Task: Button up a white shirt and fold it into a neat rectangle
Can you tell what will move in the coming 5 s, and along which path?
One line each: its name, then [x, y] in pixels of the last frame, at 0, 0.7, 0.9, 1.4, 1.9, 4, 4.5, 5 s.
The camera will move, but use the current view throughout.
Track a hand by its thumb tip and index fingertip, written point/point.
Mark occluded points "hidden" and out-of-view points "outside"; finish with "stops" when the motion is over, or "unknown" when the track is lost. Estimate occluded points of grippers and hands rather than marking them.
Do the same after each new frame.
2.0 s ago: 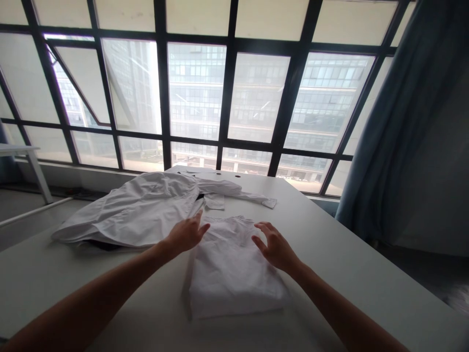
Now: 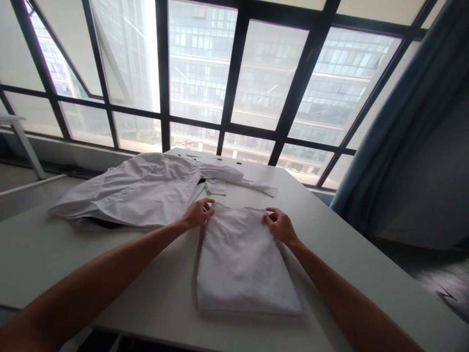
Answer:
white button-up shirt: [243, 257] [244, 257] [252, 251] [252, 251] [252, 251] [272, 226] [337, 232] [354, 235]
left hand: [215, 210]/[215, 203] [215, 205]/[213, 197] [227, 220]/[231, 212] [229, 231]/[225, 213] [240, 252]/[245, 232] [206, 213]/[205, 207] [207, 216]/[204, 208] [203, 212]/[201, 201]
right hand: [264, 216]/[264, 210] [265, 212]/[269, 204] [256, 217]/[256, 208] [246, 227]/[247, 216] [260, 219]/[261, 212] [283, 222]/[280, 216] [309, 222]/[320, 222] [323, 220]/[330, 222]

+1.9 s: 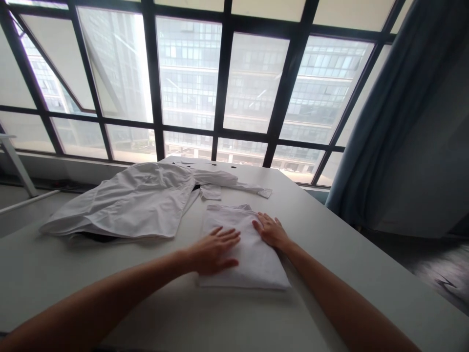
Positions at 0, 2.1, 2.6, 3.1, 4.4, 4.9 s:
white button-up shirt: [242, 246] [264, 227] [327, 229] [343, 230] [347, 232] [347, 232]
white button-up shirt: [136, 199] [136, 199] [136, 199] [136, 199] hidden [184, 215]
left hand: [235, 256]/[240, 235] [201, 220]/[200, 214] [202, 222]/[199, 214] [198, 218]/[196, 208] unknown
right hand: [254, 221]/[256, 214] [278, 222]/[275, 217] [303, 220]/[314, 220] [316, 218]/[323, 219] [228, 213]/[224, 201] [293, 172]/[290, 172]

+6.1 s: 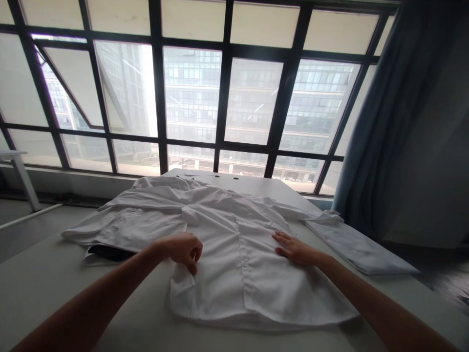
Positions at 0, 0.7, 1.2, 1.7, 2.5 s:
white button-up shirt: [245, 252] [241, 258] stops
left hand: [194, 277]/[193, 265] [191, 281]/[202, 242] [227, 238]/[220, 240] unknown
right hand: [274, 249]/[270, 236] [283, 272]/[274, 241] [237, 235]/[243, 238] [232, 233]/[236, 234] [234, 230]/[236, 232]

